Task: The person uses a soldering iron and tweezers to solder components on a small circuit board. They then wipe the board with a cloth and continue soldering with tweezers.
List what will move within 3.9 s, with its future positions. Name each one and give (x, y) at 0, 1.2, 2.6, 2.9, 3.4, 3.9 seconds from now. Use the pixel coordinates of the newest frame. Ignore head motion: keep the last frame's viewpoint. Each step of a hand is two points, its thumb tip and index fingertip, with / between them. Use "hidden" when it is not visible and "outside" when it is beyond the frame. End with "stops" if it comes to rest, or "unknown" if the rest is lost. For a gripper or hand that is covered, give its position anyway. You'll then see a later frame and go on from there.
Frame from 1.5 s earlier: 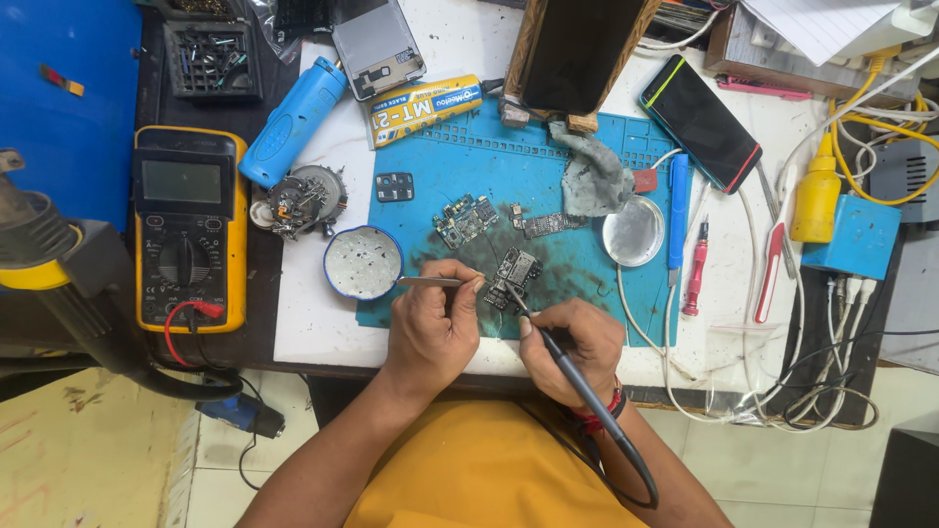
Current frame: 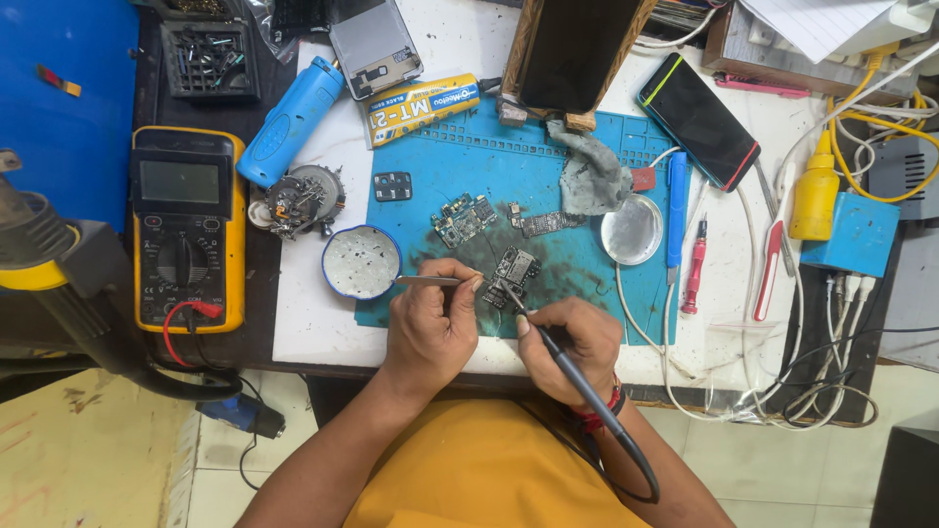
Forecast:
grey soldering iron: (571, 371) (541, 360) (570, 374) (568, 371) stops
right hand: (524, 320)/(536, 321) (516, 324)/(526, 290) (528, 332)/(541, 326) stops

